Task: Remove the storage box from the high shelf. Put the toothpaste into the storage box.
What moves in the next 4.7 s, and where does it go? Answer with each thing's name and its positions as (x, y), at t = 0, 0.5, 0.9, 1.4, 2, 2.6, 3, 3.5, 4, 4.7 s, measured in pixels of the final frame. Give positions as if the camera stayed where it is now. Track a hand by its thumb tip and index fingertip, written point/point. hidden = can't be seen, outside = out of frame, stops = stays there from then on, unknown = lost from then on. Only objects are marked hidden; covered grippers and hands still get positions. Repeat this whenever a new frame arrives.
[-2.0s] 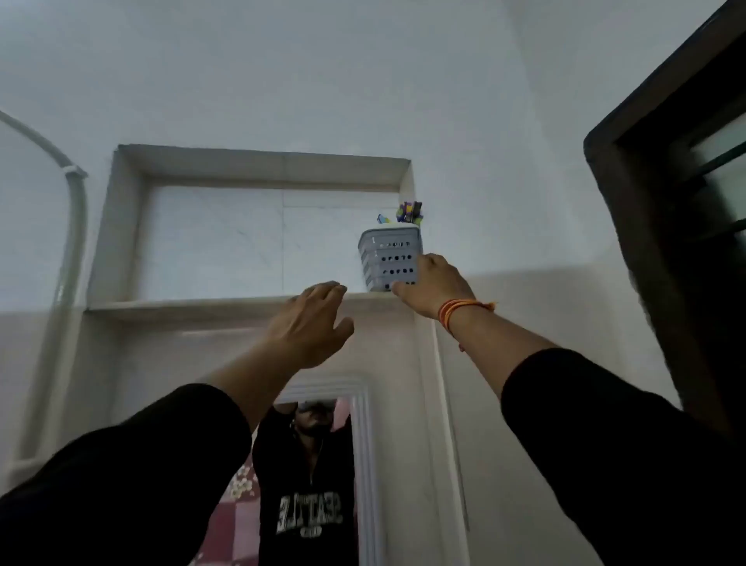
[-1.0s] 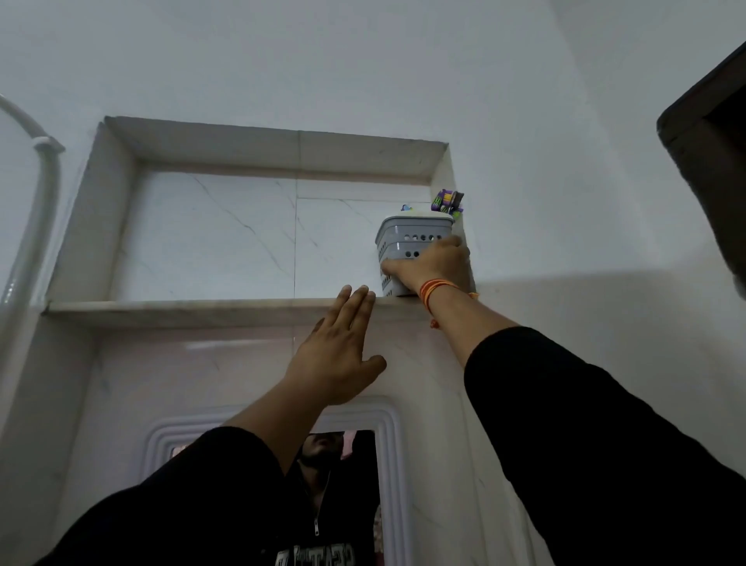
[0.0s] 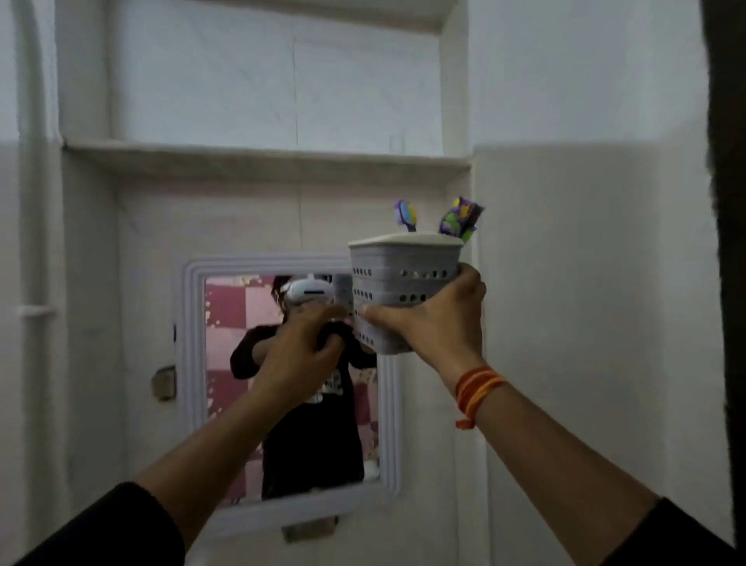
gray perforated storage box with toothbrushes: (404, 289) outside outside outside stops
left hand: (339, 333)/(355, 309) outside outside outside outside outside outside outside outside outside
right hand: (363, 308)/(446, 263) outside/(447, 561) outside outside outside outside outside outside outside outside

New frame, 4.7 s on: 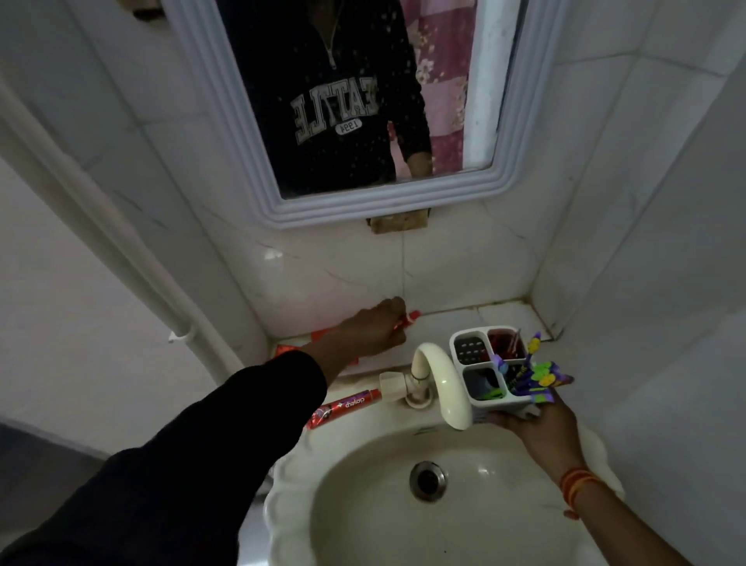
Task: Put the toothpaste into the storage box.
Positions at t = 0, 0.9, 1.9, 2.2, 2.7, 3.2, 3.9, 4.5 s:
red toothpaste tube: (396, 324) (487, 385) (492, 388) (490, 389) stops
red toothpaste tube: (344, 407) (344, 407) (394, 335) (483, 363) (478, 383) stops
red toothpaste tube: (287, 350) (287, 350) (287, 350) (287, 350) (287, 350) (302, 359) (459, 337) (474, 345)
left hand: (402, 334)/(397, 319) (467, 314)/(469, 316) (410, 343)/(403, 324) (490, 367)/(477, 337) (435, 320)/(424, 327) (342, 360)/(344, 357) (449, 336)/(469, 311) (413, 311)/(408, 315)

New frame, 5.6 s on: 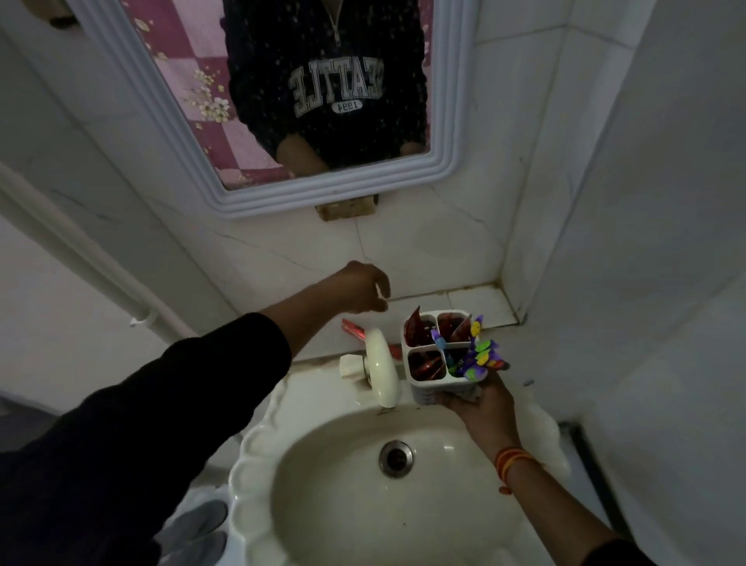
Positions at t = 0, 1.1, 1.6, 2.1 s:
red toothpaste tube: (364, 336) (398, 280) (424, 327) (434, 321)
left hand: (384, 307)/(384, 299) (406, 276)/(397, 260) (429, 307)/(427, 311) (442, 279)/(421, 307)
right hand: (435, 400)/(455, 367) (434, 400)/(452, 366) (434, 399)/(456, 363) (450, 388)/(463, 365)

